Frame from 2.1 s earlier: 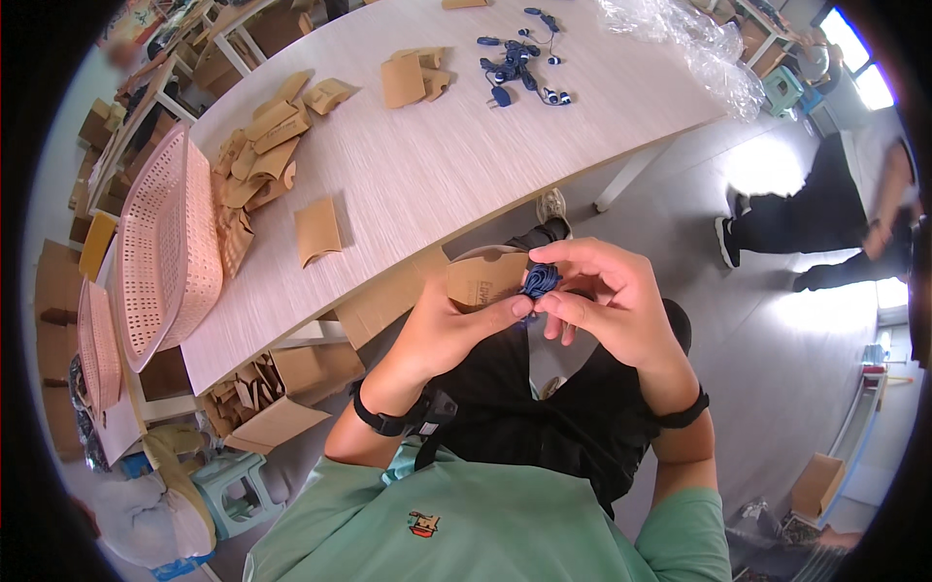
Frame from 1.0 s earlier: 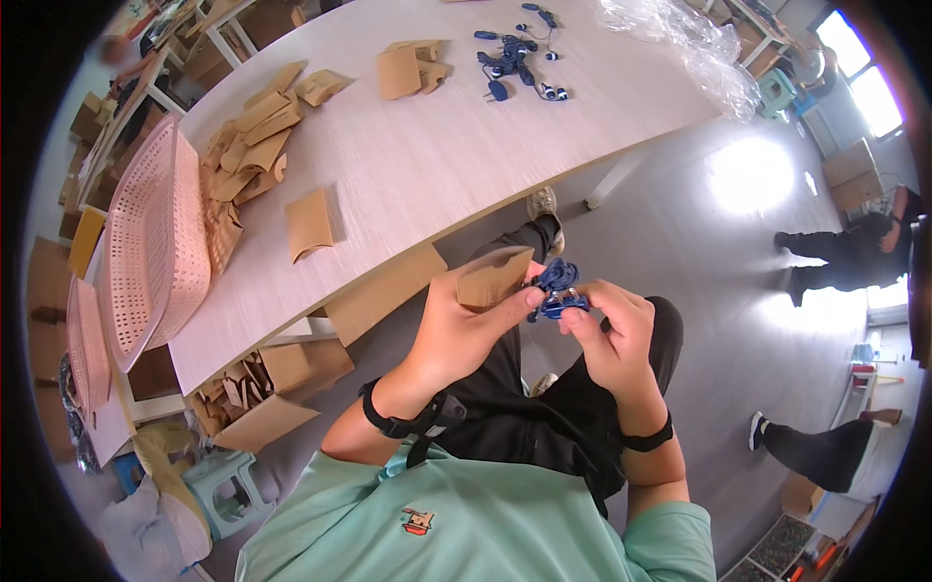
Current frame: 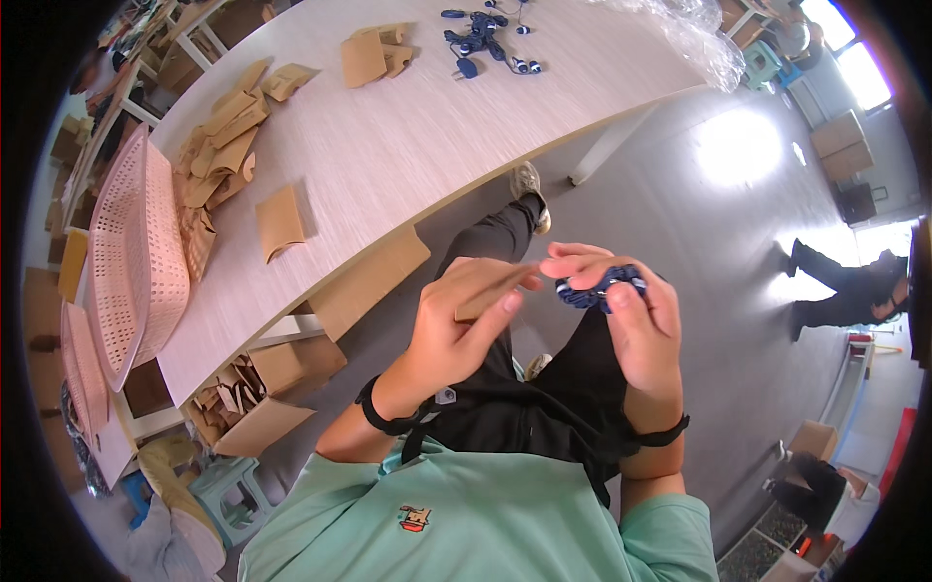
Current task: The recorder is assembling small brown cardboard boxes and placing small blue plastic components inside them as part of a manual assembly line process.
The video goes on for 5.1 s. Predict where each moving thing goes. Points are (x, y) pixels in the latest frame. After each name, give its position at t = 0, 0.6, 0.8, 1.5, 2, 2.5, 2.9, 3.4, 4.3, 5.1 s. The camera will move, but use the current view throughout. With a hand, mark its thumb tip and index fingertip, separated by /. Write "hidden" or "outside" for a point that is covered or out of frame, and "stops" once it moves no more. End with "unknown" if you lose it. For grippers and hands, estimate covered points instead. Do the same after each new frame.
small brown cardboard pillow box: (492, 294) (551, 336) (543, 339) (536, 332) (534, 338) (529, 355) (527, 343) (527, 342) (537, 348) (540, 356)
coiled blue earphones: (601, 288) (632, 312) (631, 308) (641, 300) (647, 318) (639, 340) (630, 311) (629, 311) (616, 324) (598, 367)
left hand: (522, 299)/(531, 267) (583, 345)/(594, 329) (579, 347)/(592, 326) (568, 338)/(594, 331) (572, 345)/(591, 330) (571, 362)/(593, 337) (552, 342)/(580, 330) (564, 345)/(583, 334) (565, 356)/(588, 329) (566, 368)/(586, 336)
right hand: (610, 285)/(573, 278) (692, 278)/(642, 303) (690, 266)/(649, 293) (698, 288)/(642, 288) (694, 317)/(638, 302) (698, 311)/(629, 327) (690, 294)/(625, 290) (689, 294)/(624, 290) (637, 324)/(592, 312) (584, 393)/(562, 359)

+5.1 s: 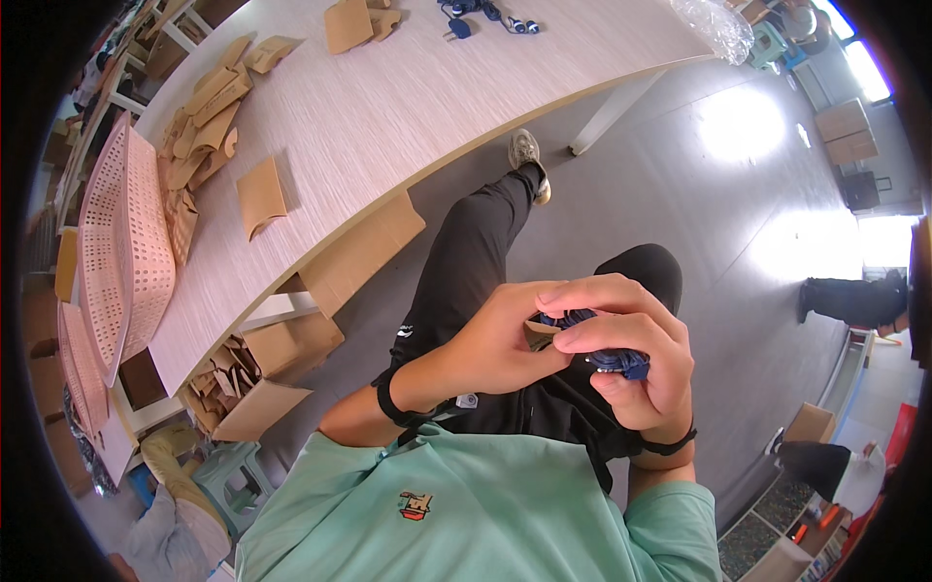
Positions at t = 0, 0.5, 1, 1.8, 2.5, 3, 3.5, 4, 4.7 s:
small brown cardboard pillow box: (542, 333) (545, 333) (543, 335) (505, 311) (392, 171) (395, 164) (384, 165) (372, 156) (376, 114)
coiled blue earphones: (607, 349) (600, 356) (602, 322) (468, 221) (388, 168) (395, 160) (383, 161) hidden hidden
left hand: (569, 346)/(592, 311) (582, 340)/(603, 302) (582, 342)/(569, 331) (532, 334)/(558, 307) (438, 168)/(442, 150) (432, 165)/(437, 137) (428, 163)/(438, 134) (421, 157)/(433, 126) (398, 123)/(377, 91)
right hand: (592, 379)/(566, 339) (562, 388)/(556, 353) (622, 340)/(570, 317) (515, 324)/(477, 288) (405, 171)/(395, 156) (409, 158)/(410, 136) (401, 163)/(397, 142) (390, 158)/(387, 141) (390, 96)/(385, 90)

